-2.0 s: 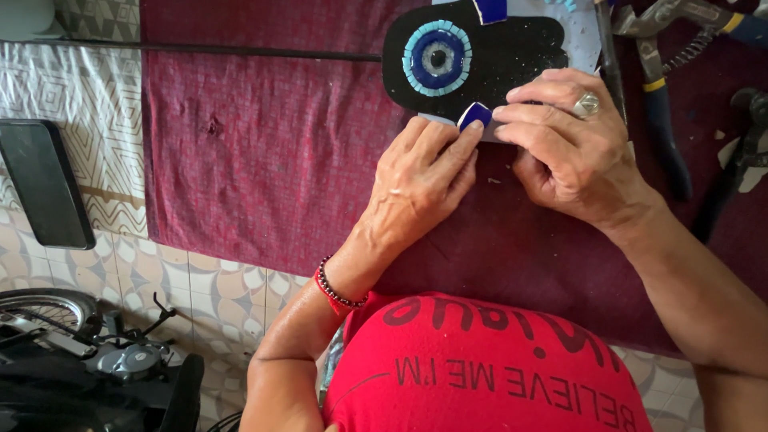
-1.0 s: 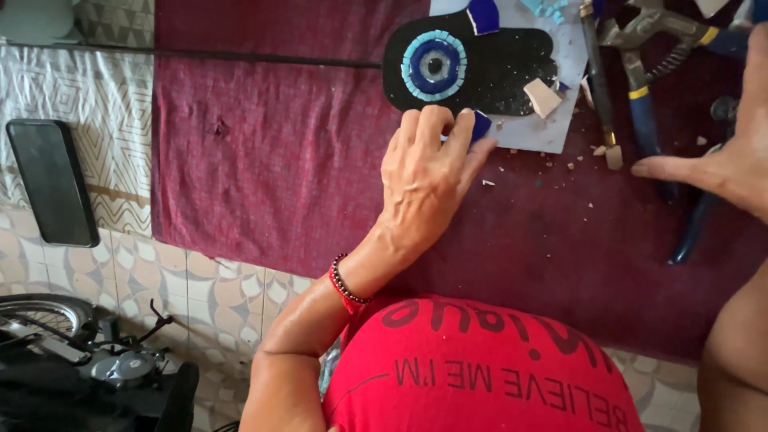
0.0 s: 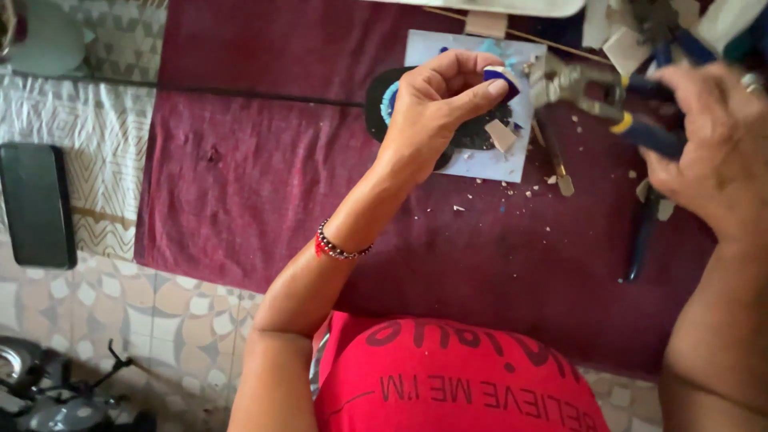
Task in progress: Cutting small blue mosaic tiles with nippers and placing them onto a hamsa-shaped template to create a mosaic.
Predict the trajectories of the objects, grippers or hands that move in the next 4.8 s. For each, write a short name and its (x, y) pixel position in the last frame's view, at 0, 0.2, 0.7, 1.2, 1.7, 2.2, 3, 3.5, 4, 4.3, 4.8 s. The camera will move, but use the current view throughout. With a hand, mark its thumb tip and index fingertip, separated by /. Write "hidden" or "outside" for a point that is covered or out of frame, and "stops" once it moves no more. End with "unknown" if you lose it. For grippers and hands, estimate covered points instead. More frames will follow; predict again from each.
curved dark blue tile piece: (503, 83) (504, 81) (515, 88) (511, 90) (516, 95) (524, 102) (511, 101) (505, 104) (512, 102) stops
tile nippers with blue and yellow handles: (618, 102) (599, 110) (601, 112) (601, 114) (610, 118) (615, 118) (617, 113) (619, 116) (602, 122) stops
left hand: (504, 85)/(501, 68) (501, 82)/(501, 68) (513, 94)/(512, 76) (514, 97)/(513, 80) (518, 100)/(514, 86) (527, 109)/(522, 90) (512, 113)/(508, 94) (501, 100)/(499, 91) (511, 112)/(509, 83) stops
right hand: (643, 129)/(654, 82) (625, 155)/(632, 82) (627, 164)/(629, 81) (630, 163)/(633, 92) (627, 151)/(638, 101) (631, 140)/(644, 107) (628, 123)/(658, 117) (621, 135)/(642, 101) (605, 145)/(618, 107) (601, 146)/(617, 110) (604, 150)/(628, 115)

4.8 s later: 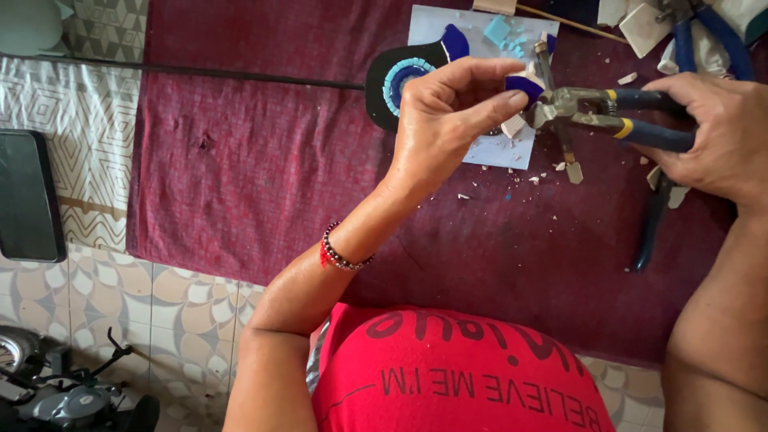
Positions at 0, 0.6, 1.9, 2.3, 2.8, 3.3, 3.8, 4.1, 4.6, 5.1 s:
curved dark blue tile piece: (524, 89) (527, 91) (531, 105) (525, 95) (472, 132) (448, 142) stops
tile nippers with blue and yellow handles: (613, 112) (611, 112) (615, 120) (629, 107) (655, 84) (627, 99) stops
left hand: (524, 99)/(524, 67) (525, 100)/(524, 73) (531, 112)/(530, 86) (526, 103)/(520, 60) (464, 146)/(464, 121) (447, 151)/(439, 141) (433, 170)/(411, 127) (430, 164)/(415, 126) (427, 162)/(419, 126) (439, 164)/(421, 126)
right hand: (614, 135)/(640, 98) (615, 138)/(639, 98) (624, 138)/(649, 120) (645, 135)/(670, 100) (647, 140)/(706, 67) (592, 132)/(628, 70) (451, 147)/(455, 123) (446, 146)/(455, 109) (452, 144)/(455, 104) (459, 147)/(483, 93)

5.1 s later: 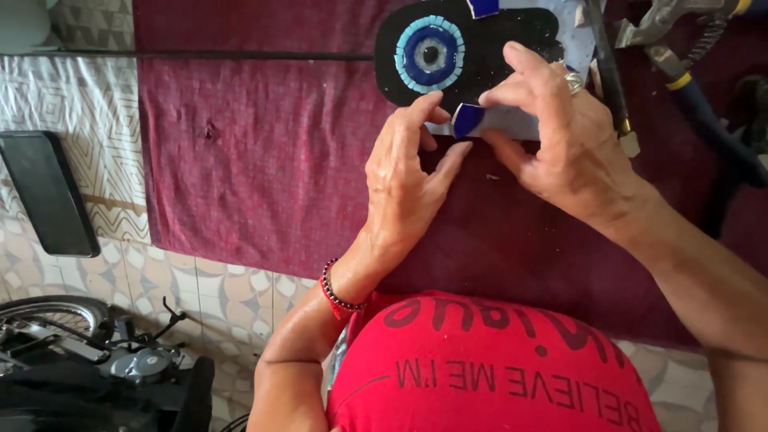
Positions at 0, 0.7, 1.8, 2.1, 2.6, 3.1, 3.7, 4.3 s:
angular blue tile piece with beige back: hidden hidden hidden hidden hidden (601, 111) (573, 132) (540, 155)
left hand: (461, 141)/(437, 99) (456, 137)/(443, 100) (442, 136)/(433, 100) (423, 140)/(424, 97) (412, 135)/(410, 100) (494, 170)/(515, 156) (521, 191)/(526, 156) (531, 175)/(531, 141)
right hand: (483, 119)/(511, 53) (484, 118)/(497, 65) (556, 114)/(549, 54) (569, 133)/(545, 94) (627, 101)/(593, 92) (608, 123)/(601, 91) (559, 174)/(571, 149) (557, 156)/(564, 155)

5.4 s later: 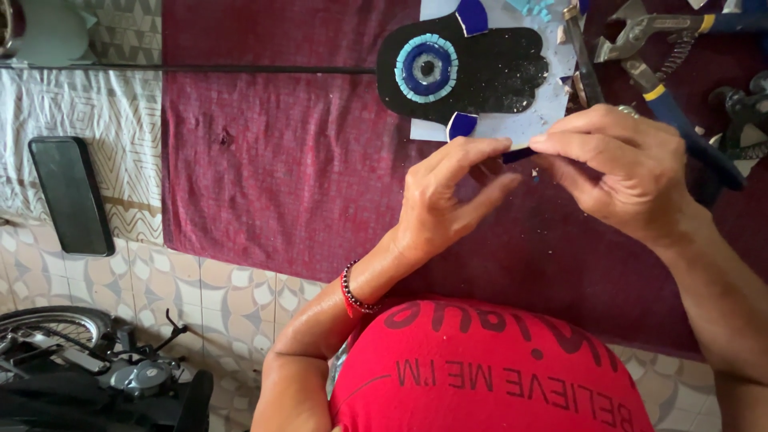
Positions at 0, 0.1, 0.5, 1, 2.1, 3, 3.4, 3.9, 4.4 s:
angular blue tile piece with beige back: (517, 154) (515, 160) (518, 163) (522, 160) (521, 149) (551, 91) (548, 90) (543, 91) (550, 93)
left hand: (516, 178)/(508, 148) (517, 178)/(508, 158) (517, 178)/(514, 154) (512, 173)/(504, 155) (501, 159)/(509, 140) (521, 223)/(544, 211) (519, 216)/(542, 208) (522, 206)/(541, 200) (523, 219)/(549, 207)
right hand: (535, 148)/(534, 142) (540, 145)/(529, 147) (529, 161)/(533, 146) (527, 164)/(538, 144) (532, 147)/(533, 130) (556, 97)/(571, 97) (556, 98)/(573, 98) (546, 104)/(561, 104) (624, 116)/(628, 132)

